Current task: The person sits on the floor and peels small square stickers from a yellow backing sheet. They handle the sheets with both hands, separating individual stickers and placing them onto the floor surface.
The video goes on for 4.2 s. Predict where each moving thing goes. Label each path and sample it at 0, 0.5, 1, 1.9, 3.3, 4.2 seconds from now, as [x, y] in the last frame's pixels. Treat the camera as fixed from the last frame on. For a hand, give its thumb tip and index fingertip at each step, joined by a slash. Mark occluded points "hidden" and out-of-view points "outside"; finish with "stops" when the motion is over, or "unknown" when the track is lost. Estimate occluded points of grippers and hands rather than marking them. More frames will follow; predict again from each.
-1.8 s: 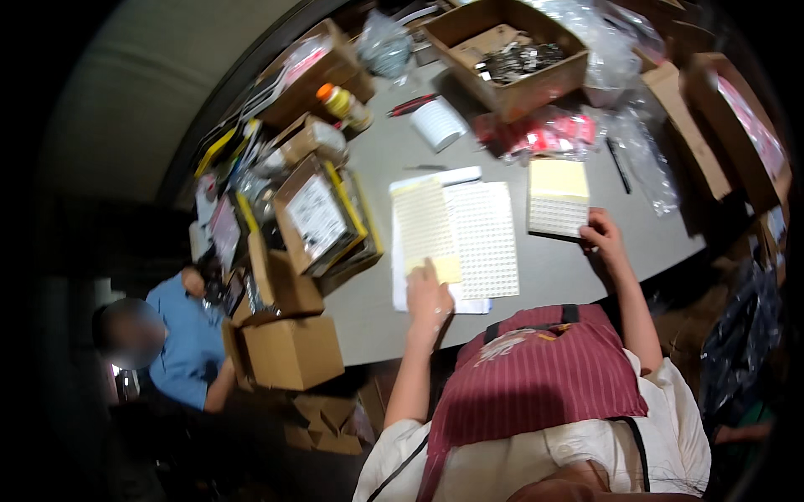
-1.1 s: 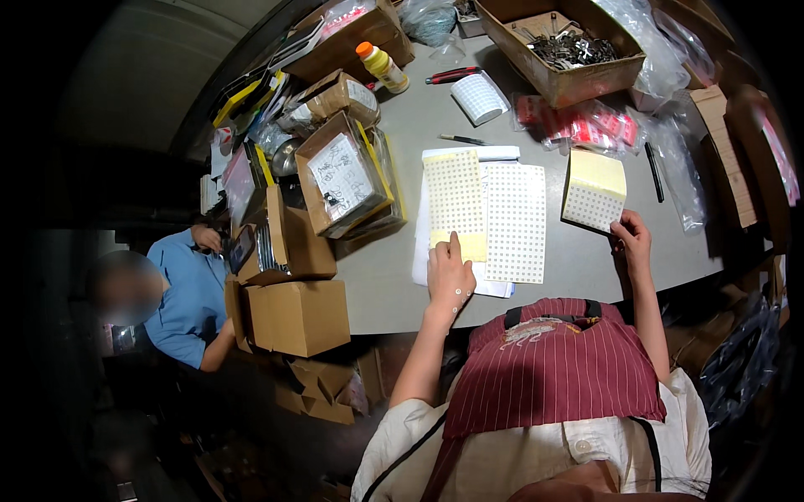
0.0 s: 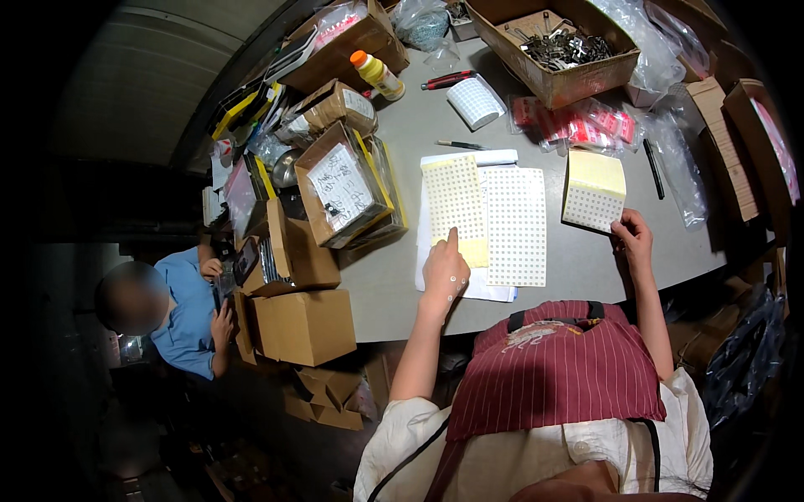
left hand: [456, 257]/[451, 230] [455, 249]/[449, 220] [452, 241]/[447, 211] [452, 230]/[447, 198] [452, 212]/[444, 176] [473, 207]/[466, 178]

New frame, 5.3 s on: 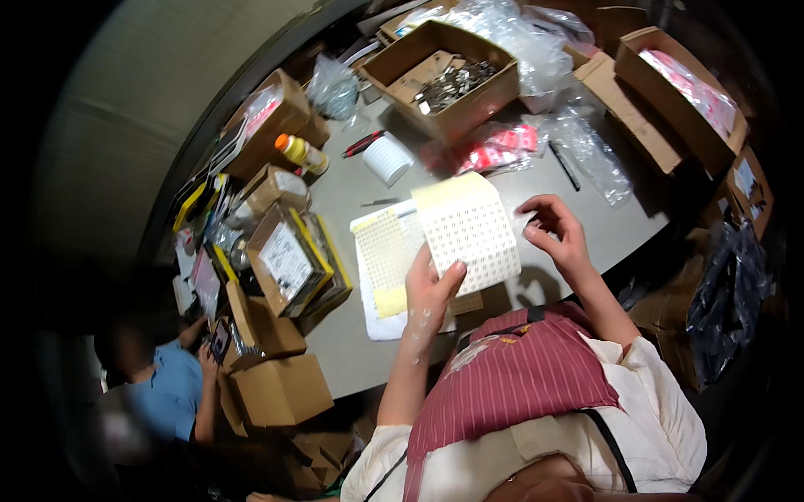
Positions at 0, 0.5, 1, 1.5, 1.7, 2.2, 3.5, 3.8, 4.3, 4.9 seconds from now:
folded number sticker sheet with yellow backing: [466, 232] [460, 198] [464, 211] [455, 236] [462, 244] [461, 247] [459, 253] [454, 250] [450, 244] [447, 240]
left hand: [462, 261]/[450, 236] [457, 218]/[448, 204] [457, 234]/[443, 209] [448, 279]/[433, 248] [451, 289]/[437, 258] [454, 295]/[438, 262] [450, 287]/[436, 263] [446, 285]/[432, 260] [431, 284]/[405, 254] [433, 278]/[419, 256]
right hand: [530, 233]/[527, 215] [484, 315]/[456, 307] [485, 316]/[453, 300] [519, 219]/[509, 209] [520, 228]/[502, 219] [513, 230]/[503, 228] [513, 256]/[488, 245] [504, 258]/[490, 252] [498, 248]/[499, 238] [492, 256]/[481, 232]

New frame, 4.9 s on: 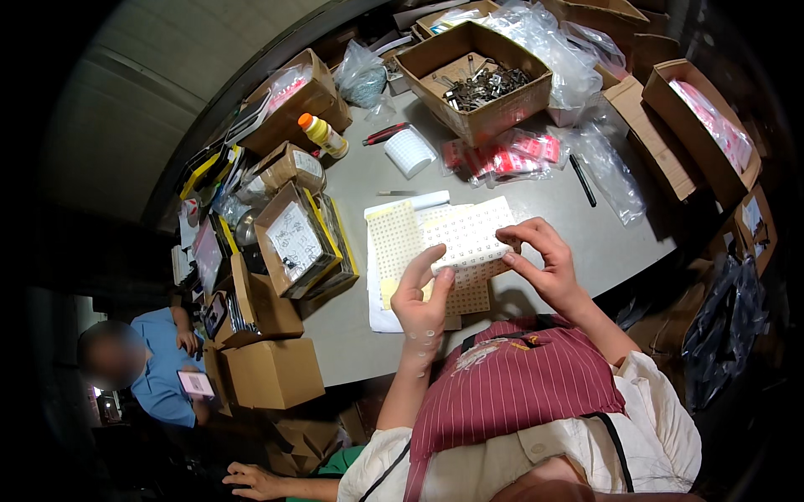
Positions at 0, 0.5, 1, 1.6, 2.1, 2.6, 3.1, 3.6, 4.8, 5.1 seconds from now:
folded number sticker sheet with yellow backing: [470, 236] [480, 241] [472, 238] [474, 255] [481, 289] [484, 285] [477, 277] [503, 265] [541, 226] [543, 224]
left hand: [451, 272]/[439, 248] [452, 268]/[447, 251] [456, 269]/[445, 248] [456, 272]/[450, 258] [469, 276]/[462, 268] [467, 269]/[465, 262] [460, 271]/[462, 259] [452, 277]/[469, 268] [422, 302]/[421, 273] [424, 300]/[421, 270]
right hand: [512, 257]/[505, 232] [513, 255]/[505, 232] [509, 259]/[503, 231] [509, 262]/[503, 242] [501, 265]/[498, 253] [503, 261]/[502, 249] [516, 251]/[517, 244] [544, 238]/[545, 232] [588, 231]/[582, 229] [588, 230]/[583, 229]

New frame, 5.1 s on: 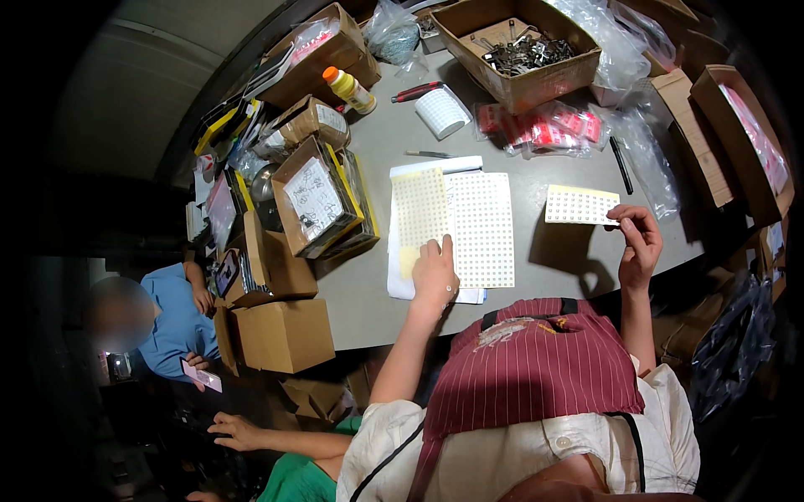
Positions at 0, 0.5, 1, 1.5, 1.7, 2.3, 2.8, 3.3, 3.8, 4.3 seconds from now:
left hand: [446, 268]/[445, 237] [444, 261]/[443, 231] [442, 271]/[445, 242] [442, 263]/[445, 236] [441, 260]/[445, 232] [438, 248]/[442, 221] [439, 241]/[443, 211] [441, 230]/[440, 198] [440, 230]/[436, 185] [443, 225]/[433, 174]

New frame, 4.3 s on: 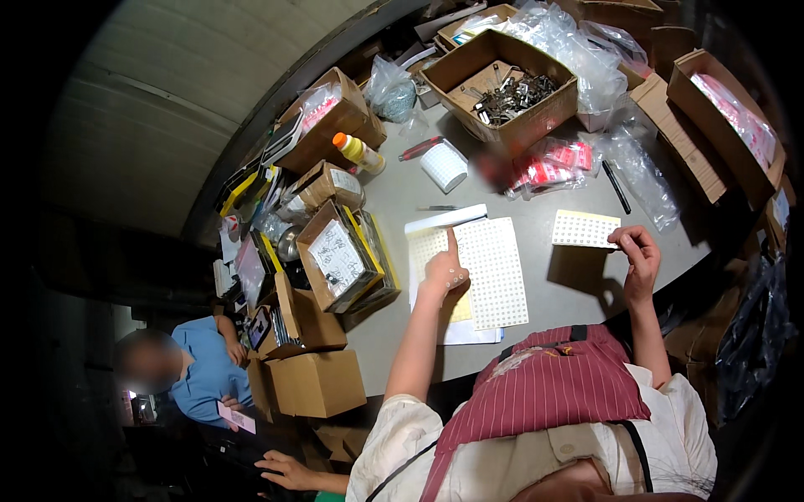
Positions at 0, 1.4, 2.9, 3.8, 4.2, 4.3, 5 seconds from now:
folded number sticker sheet with yellow backing: [587, 230] [546, 246] stops
left hand: [458, 272]/[444, 226] [525, 270]/[530, 258] [524, 273]/[526, 264] [527, 275]/[531, 268] [525, 274]/[528, 266] [524, 273]/[528, 266] [526, 279]/[530, 273]
right hand: [627, 236]/[619, 238] [593, 280]/[597, 225] [584, 285]/[588, 273] [586, 292]/[587, 269] [584, 295]/[585, 270] [584, 295]/[585, 270] [581, 280]/[580, 269]

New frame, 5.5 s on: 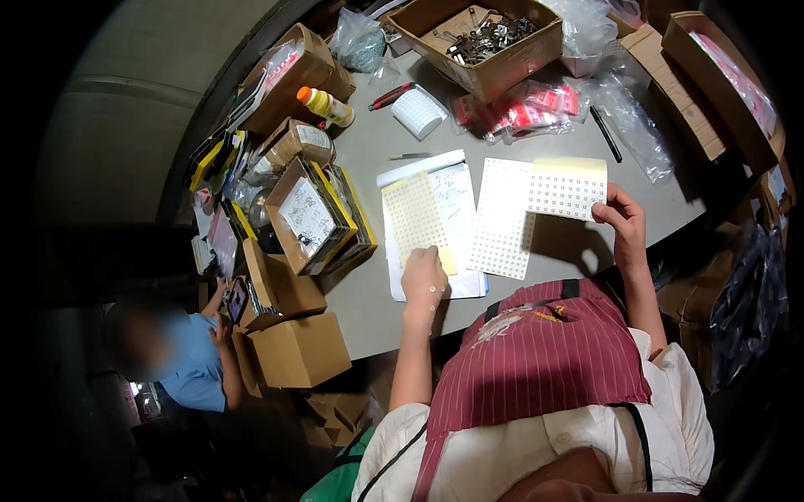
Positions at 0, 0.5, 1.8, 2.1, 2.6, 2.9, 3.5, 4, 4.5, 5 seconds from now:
folded number sticker sheet with yellow backing: [567, 190] [561, 184] [564, 189] [566, 190] [565, 187] [565, 187] [561, 185] [559, 190] [538, 200] [541, 200]
left hand: [436, 258]/[436, 249] [448, 264]/[446, 238] [445, 236]/[435, 211] [445, 233]/[435, 208] [439, 221]/[431, 198] [437, 215]/[428, 190] [426, 199]/[426, 176] [513, 214]/[510, 190] [517, 229]/[520, 222] [520, 230]/[523, 230]
right hand: [598, 206]/[593, 198] [593, 204]/[588, 197] [594, 205]/[590, 199] [595, 205]/[591, 200] [595, 204]/[589, 197] [594, 200]/[589, 197] [589, 203]/[584, 198] [592, 207]/[582, 193] [590, 213]/[577, 202] [588, 210]/[584, 213]

